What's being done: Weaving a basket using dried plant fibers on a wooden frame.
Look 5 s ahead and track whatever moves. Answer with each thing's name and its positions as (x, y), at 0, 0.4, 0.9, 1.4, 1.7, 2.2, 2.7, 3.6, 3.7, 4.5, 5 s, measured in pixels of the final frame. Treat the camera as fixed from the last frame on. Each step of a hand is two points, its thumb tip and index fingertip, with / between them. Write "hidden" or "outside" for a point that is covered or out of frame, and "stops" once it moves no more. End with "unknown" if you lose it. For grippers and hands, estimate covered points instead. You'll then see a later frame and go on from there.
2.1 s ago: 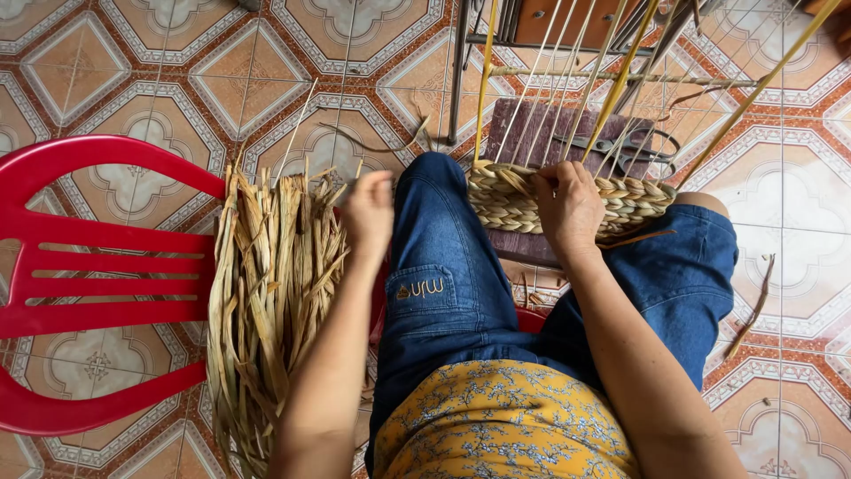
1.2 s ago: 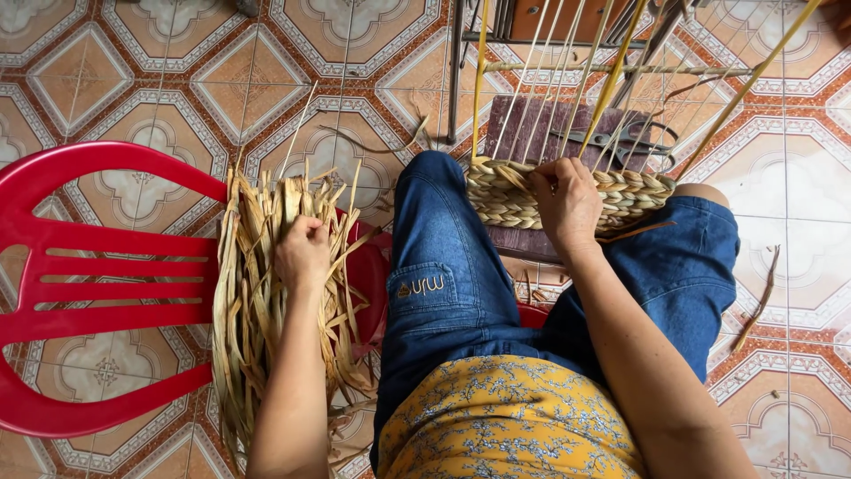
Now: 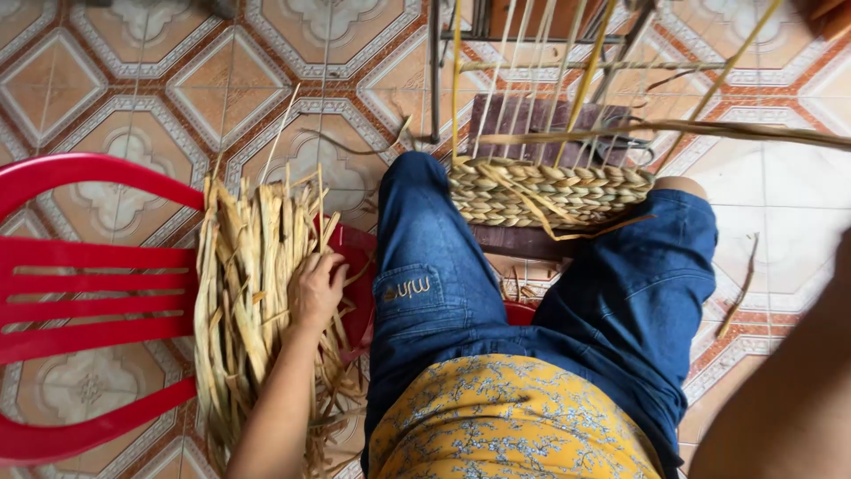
dried plant fiber strand: (691, 129) (674, 162) (652, 205) (641, 198) (630, 199) (653, 206) (658, 208) (641, 228) (640, 235) (646, 237) (672, 184)
left hand: (345, 268)/(339, 260) (468, 183)/(466, 174) (488, 169)/(485, 166) (487, 159)/(484, 157) (492, 154)/(493, 152) (503, 161)/(499, 167) (498, 170)/(498, 165) (504, 163)/(503, 160) (504, 170)/(503, 170) (502, 160)/(502, 131) (516, 160)/(508, 165)
right hand: (816, 146)/(808, 145) (757, 180)/(742, 175) (514, 166)/(521, 160) (506, 175)/(519, 170) (516, 195)/(524, 187) (530, 171)/(529, 160) (527, 160)/(525, 136) (567, 191)/(555, 187) (563, 187)/(551, 177) (522, 201)/(540, 174) (533, 180)/(532, 170)

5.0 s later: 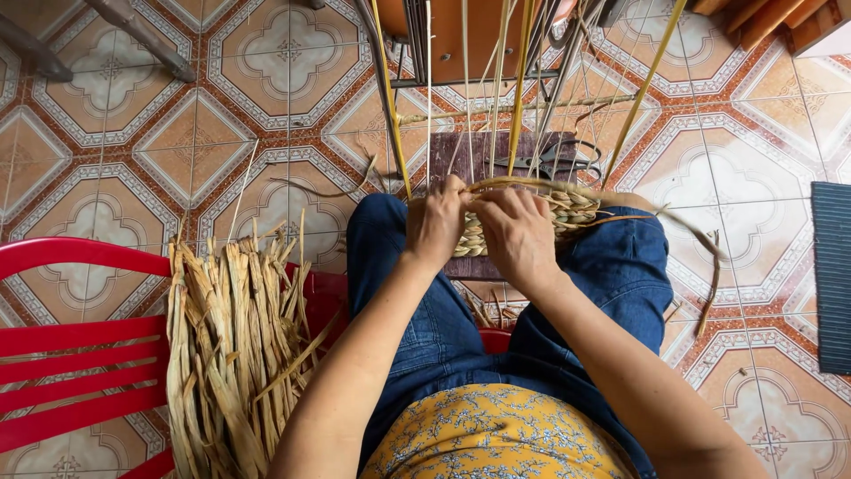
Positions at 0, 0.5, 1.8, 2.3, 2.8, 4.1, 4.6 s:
dried plant fiber strand: (605, 197) (571, 152) (609, 235) (605, 237) (612, 247) (582, 166) (495, 131)
left hand: (465, 189)/(458, 194) (459, 188)/(463, 192) (481, 211)/(483, 202) (474, 199)/(472, 197) (487, 190)/(484, 195) (496, 196)/(493, 202) (484, 183)/(481, 186)
right hand: (476, 209)/(473, 199) (507, 189)/(503, 191) (524, 202)/(527, 198) (493, 190)/(497, 196) (540, 206)/(518, 200) (529, 202)/(532, 198) (510, 188)/(511, 169)

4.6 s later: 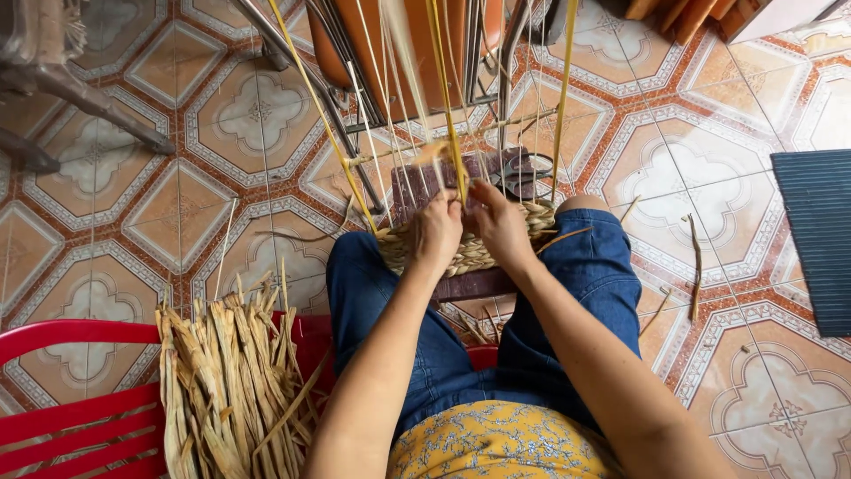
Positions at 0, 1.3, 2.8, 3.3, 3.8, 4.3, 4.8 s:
dried plant fiber strand: (455, 153) (585, 201) (603, 249) (591, 247) (597, 246) (601, 243) (603, 243)
dried plant fiber strand: hidden hidden hidden hidden (281, 323) (289, 300) (296, 299)
left hand: (454, 203)/(452, 206) (474, 224)/(495, 206) (493, 210)/(499, 205) (450, 202)/(463, 201) (288, 300)/(283, 308) (297, 299)/(294, 301) (296, 282)/(289, 278)
right hand: (478, 204)/(476, 186) (509, 232)/(513, 227) (520, 212)/(535, 203) (526, 209)/(539, 208) (529, 210)/(542, 207) stops

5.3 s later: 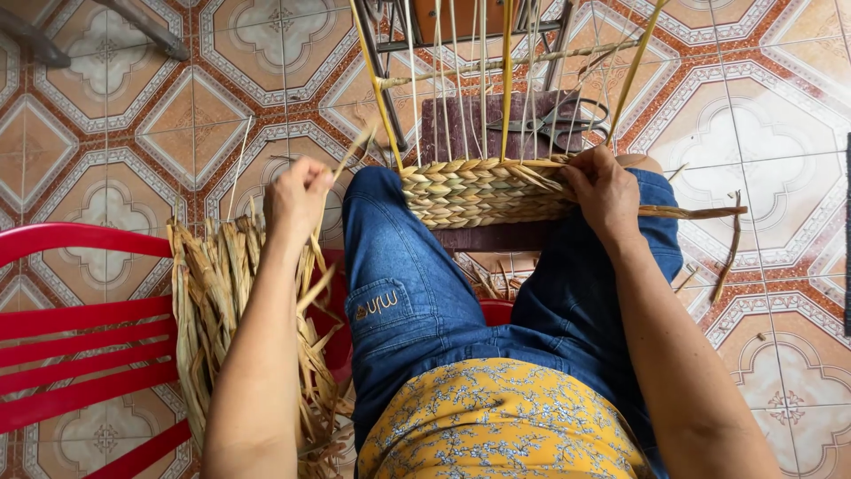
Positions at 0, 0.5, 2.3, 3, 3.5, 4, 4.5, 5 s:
dried plant fiber strand: (315, 239) (341, 239) (757, 241) (591, 187) (568, 205) (615, 179) (619, 214) (625, 202)
left hand: (326, 174)/(324, 178) (366, 186)/(364, 184) (464, 189)/(477, 185) (487, 175)/(492, 161) (508, 188)/(515, 165) (474, 152)/(479, 148) (548, 212)/(547, 204) (518, 169)/(514, 157)
right hand: (565, 170)/(578, 167) (566, 169)/(581, 165) outside (588, 210)/(585, 211) (555, 220)/(545, 176) (654, 214)/(644, 185) (566, 226)/(559, 193) (551, 174)/(551, 161)

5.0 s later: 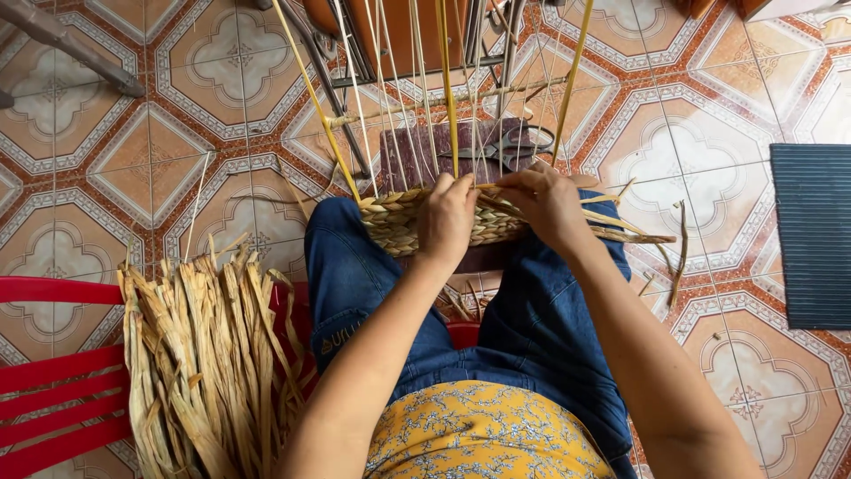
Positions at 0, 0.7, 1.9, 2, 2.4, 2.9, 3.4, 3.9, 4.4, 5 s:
dried plant fiber strand: (578, 217) (610, 215) (598, 235) (595, 234) (592, 239) (600, 234) (601, 224) (612, 144) (629, 165) (580, 132)
left hand: (476, 191)/(472, 180) (473, 193)/(468, 193) (480, 198)/(485, 182) (476, 192)/(479, 185) (484, 190)/(489, 187) (465, 185)/(463, 171) (486, 185)/(492, 189) (486, 179)/(477, 180) (489, 178)/(490, 178) (488, 177)/(483, 185)
right hand: (507, 194)/(507, 182) (479, 192)/(484, 183) (487, 175)/(490, 168) (528, 164)/(521, 166) (521, 186)/(516, 164) (537, 196)/(542, 184) (519, 215)/(525, 209) (518, 195)/(521, 177) (504, 212)/(514, 192) (510, 197)/(518, 188)

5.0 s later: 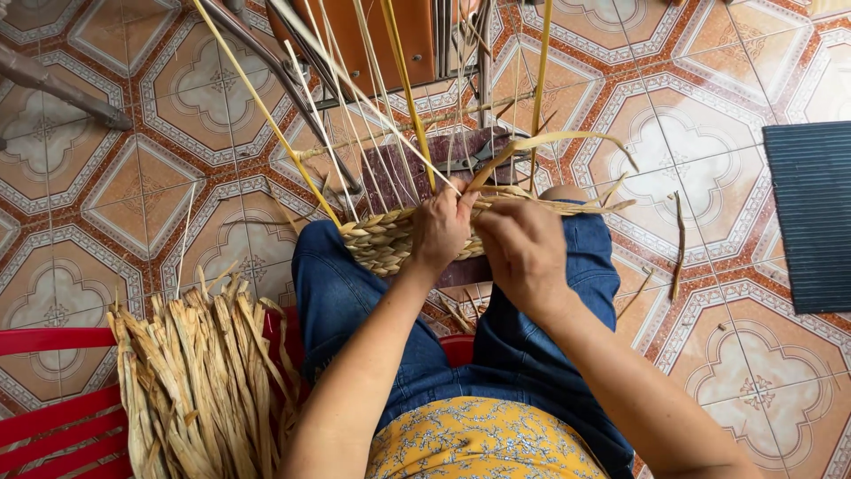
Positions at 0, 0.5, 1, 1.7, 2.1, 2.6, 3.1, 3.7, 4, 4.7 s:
dried plant fiber strand: (558, 136) (594, 160) (611, 153) hidden hidden hidden hidden hidden hidden hidden
left hand: (469, 189)/(466, 196) (468, 199)/(466, 191) (474, 189)/(476, 183) (474, 185)/(475, 179) (481, 184)/(475, 183) (499, 196)/(493, 200) (480, 194)/(480, 191) (499, 179)/(505, 177) (475, 190)/(473, 181) (504, 201)/(510, 191)
right hand: (486, 214)/(493, 204) (485, 197)/(489, 171) (550, 199)/(546, 199) (520, 202)/(539, 198) (499, 236)/(509, 225) (564, 198)/(560, 194) (505, 183)/(502, 172) (542, 195)/(546, 189) (541, 194)/(554, 178) (529, 194)/(522, 181)

